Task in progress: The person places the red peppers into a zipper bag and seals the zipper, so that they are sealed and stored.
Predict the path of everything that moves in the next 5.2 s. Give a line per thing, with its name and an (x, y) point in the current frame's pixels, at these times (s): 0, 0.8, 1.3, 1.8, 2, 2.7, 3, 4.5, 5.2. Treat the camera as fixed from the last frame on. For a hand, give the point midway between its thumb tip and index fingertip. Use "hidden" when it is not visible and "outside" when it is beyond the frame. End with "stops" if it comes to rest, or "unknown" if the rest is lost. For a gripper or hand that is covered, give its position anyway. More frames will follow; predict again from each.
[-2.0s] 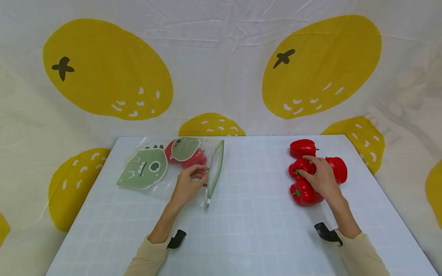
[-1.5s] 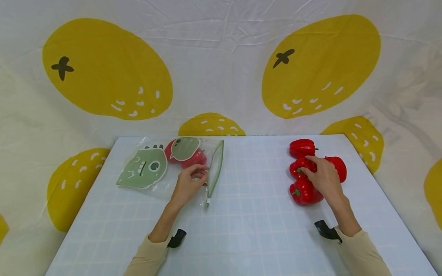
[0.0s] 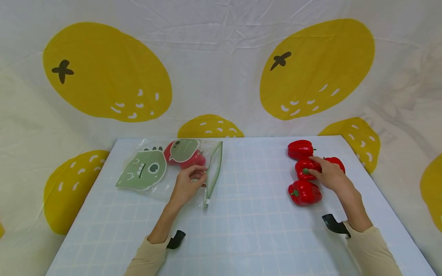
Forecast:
red bell pepper: (307, 169) (292, 164) (281, 159) (266, 157) (260, 158) (242, 158) (236, 159) (212, 163) (203, 160)
red bell pepper: (193, 159) (193, 159) (193, 159) (193, 159) (193, 159) (193, 159) (193, 159) (190, 161) (181, 162)
right hand: (311, 167) (299, 163) (291, 158) (276, 157) (269, 157) (251, 158) (244, 158) (216, 164) (213, 162)

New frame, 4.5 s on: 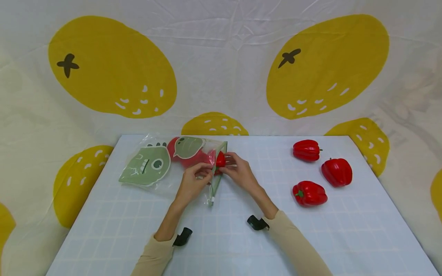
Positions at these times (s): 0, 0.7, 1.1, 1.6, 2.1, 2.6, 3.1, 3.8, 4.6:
red bell pepper: (216, 161) (207, 158) (205, 157) (200, 156) stops
red bell pepper: (178, 148) (174, 146) (170, 145) (166, 145) stops
red bell pepper: (193, 159) (185, 160) (182, 160) (178, 159) stops
right hand: (220, 163) (217, 161) (214, 159) (212, 160) (212, 159) (217, 163) (228, 163) (244, 164) (267, 171)

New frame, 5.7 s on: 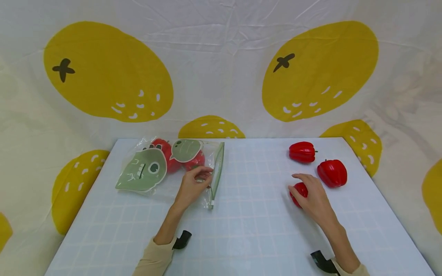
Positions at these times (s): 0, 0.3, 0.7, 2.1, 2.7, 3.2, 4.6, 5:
red bell pepper: (304, 195) (304, 195) (304, 195) (304, 188) (295, 184) (283, 175) (248, 163) (237, 161)
right hand: (292, 186) (297, 189) (303, 190) (307, 183) (302, 177) (292, 169) (255, 156) (245, 155)

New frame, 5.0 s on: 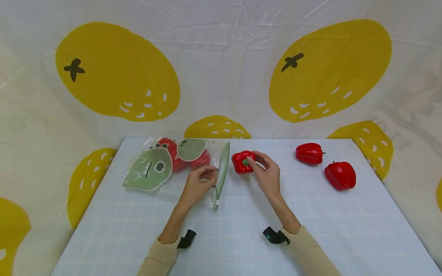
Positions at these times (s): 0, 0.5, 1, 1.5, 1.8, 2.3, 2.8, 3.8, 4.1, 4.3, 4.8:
red bell pepper: (200, 159) (200, 159) (200, 159) (200, 159) (200, 159) (200, 159) (192, 159) (184, 162) (183, 163) (182, 164) (180, 165)
red bell pepper: (243, 162) (231, 162) (225, 162) (221, 163) (221, 164) (219, 167) (214, 166) (207, 168) (206, 169) (205, 170) (203, 171)
red bell pepper: (166, 148) (166, 148) (166, 148) (166, 148) (166, 148) (166, 148) (160, 147) (157, 146) stops
red bell pepper: (178, 163) (178, 163) (178, 163) (178, 163) (178, 163) (178, 163) (172, 159) (168, 153) stops
left hand: (217, 175) (217, 174) (216, 175) (217, 175) (217, 174) (216, 174) (216, 174) (215, 175) (213, 177) (213, 179) (211, 182)
right hand: (250, 156) (235, 155) (228, 155) (225, 157) (224, 160) (224, 165) (219, 167) (215, 171) (215, 171) stops

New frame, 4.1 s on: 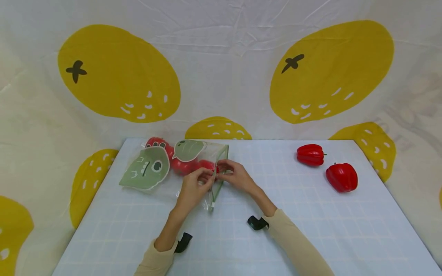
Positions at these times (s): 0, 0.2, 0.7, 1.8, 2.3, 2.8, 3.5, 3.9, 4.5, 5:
right hand: (215, 172) (215, 172) (213, 175) (216, 175) (232, 170) (247, 163) (267, 156) (281, 151) (303, 145) (313, 143)

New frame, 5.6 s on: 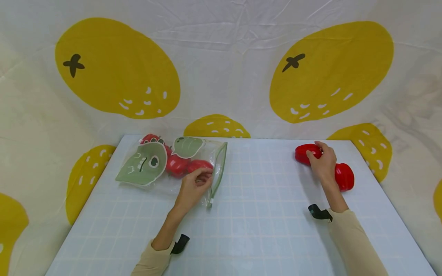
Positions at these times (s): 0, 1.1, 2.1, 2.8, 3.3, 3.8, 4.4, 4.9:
red bell pepper: (308, 154) (306, 154) (304, 153) (300, 154) (288, 155) (275, 157) (257, 158) (245, 159)
right hand: (315, 146) (314, 150) (309, 154) (306, 155) (294, 156) (280, 157) (263, 159) (250, 160)

